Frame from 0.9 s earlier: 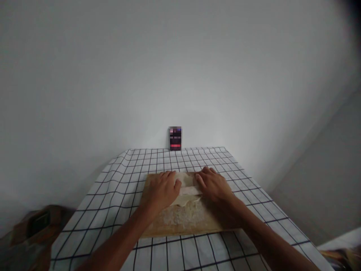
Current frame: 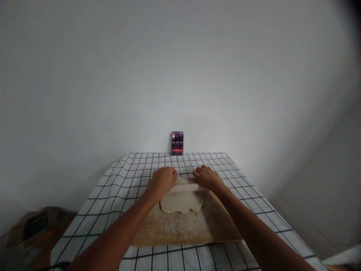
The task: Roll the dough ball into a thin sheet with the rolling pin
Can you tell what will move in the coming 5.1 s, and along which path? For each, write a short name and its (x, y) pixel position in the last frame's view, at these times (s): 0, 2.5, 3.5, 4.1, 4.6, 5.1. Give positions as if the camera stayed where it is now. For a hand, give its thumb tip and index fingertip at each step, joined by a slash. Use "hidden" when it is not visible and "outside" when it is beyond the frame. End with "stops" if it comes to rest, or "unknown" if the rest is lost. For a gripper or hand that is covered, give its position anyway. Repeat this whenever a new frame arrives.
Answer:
wooden rolling pin: (184, 188) (182, 201) (186, 182) (189, 190) (189, 189) (187, 183)
left hand: (176, 171)/(174, 176) (170, 188)/(177, 183) unknown

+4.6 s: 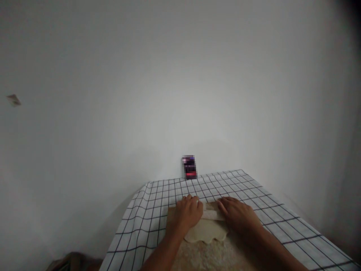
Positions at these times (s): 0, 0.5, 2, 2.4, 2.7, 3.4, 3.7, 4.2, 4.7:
wooden rolling pin: (211, 215) (209, 208) (207, 203) (208, 201) (208, 203) (211, 219) (209, 231) (202, 217) (202, 214)
left hand: (198, 202)/(199, 201) (198, 193)/(197, 193) unknown
right hand: (220, 207)/(218, 206) (221, 199)/(218, 200) (215, 187)/(220, 195) (215, 187)/(219, 192) (215, 188)/(219, 195) (222, 217)/(224, 219) (216, 234)/(222, 227) (212, 206)/(215, 210) (214, 205)/(215, 207)

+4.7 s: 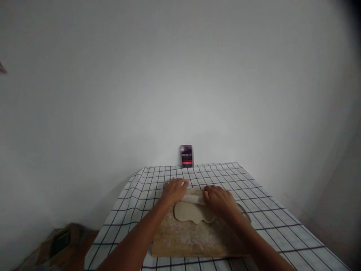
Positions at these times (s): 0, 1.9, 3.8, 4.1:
right hand: (206, 192)/(206, 194) (206, 187)/(206, 190) (202, 179)/(205, 185) (207, 192)/(204, 193)

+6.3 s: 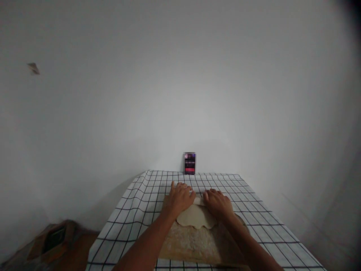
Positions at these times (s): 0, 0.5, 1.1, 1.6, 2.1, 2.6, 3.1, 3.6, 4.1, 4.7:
wooden rolling pin: (199, 201) (199, 207) (237, 185) (239, 185) (238, 185) (238, 185) (240, 185) stops
flattened pale dough: (197, 213) (198, 212) (198, 213) (198, 214) (194, 205) (196, 216) (193, 228) (203, 230) (191, 225) (196, 222)
left hand: (193, 192)/(192, 191) (198, 210)/(194, 202) (194, 209)/(191, 197) (201, 227)/(202, 212) (197, 213)/(198, 213) (204, 189)/(196, 196) (197, 207)/(188, 209) (195, 206)/(194, 206) (194, 201)/(183, 205) (215, 196)/(210, 202)
right hand: (208, 197)/(206, 199) (203, 208)/(205, 199) (243, 191)/(236, 207) (244, 191)/(236, 206) (244, 191)/(236, 205) (244, 191)/(236, 205) (246, 191)/(236, 204) stops

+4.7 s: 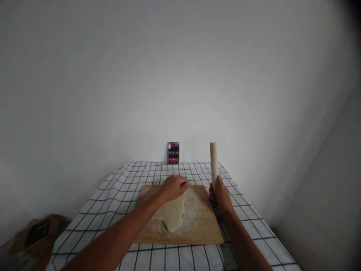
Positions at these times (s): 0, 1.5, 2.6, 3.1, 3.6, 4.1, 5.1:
wooden rolling pin: (214, 170) (175, 205) (175, 194) (179, 196) (179, 201) (174, 212) (178, 205)
left hand: (189, 184)/(185, 190) (169, 181)/(167, 187) (170, 172)/(166, 180) (170, 176)/(168, 181) (167, 184)/(167, 187) (163, 203)/(168, 199) (168, 189)/(166, 180)
right hand: (219, 176)/(209, 189) (187, 192)/(186, 189) (183, 177)/(187, 183) (188, 181)/(190, 186) (189, 191)/(188, 191) (189, 209)/(187, 205) (193, 191)/(192, 189)

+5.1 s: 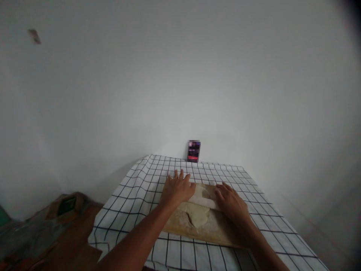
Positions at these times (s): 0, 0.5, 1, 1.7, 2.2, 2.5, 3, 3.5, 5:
wooden rolling pin: (202, 201) (204, 209) (204, 223) (206, 207) (205, 207) (202, 194) (200, 212) (199, 191) (200, 188)
left hand: (193, 184)/(189, 176) (194, 193)/(193, 184) (193, 220)/(194, 201) (198, 199)/(196, 191) (198, 206)/(196, 193) (192, 181)/(190, 180) (192, 228)/(194, 205) (193, 179)/(188, 180) (193, 174)/(189, 178)
right hand: (218, 191)/(215, 188) (219, 205)/(214, 200) (218, 228)/(216, 214) (216, 195)/(212, 194) (215, 194)/(213, 196) (210, 179)/(211, 183) (213, 210)/(208, 201) (205, 176)/(206, 181) (207, 175)/(210, 184)

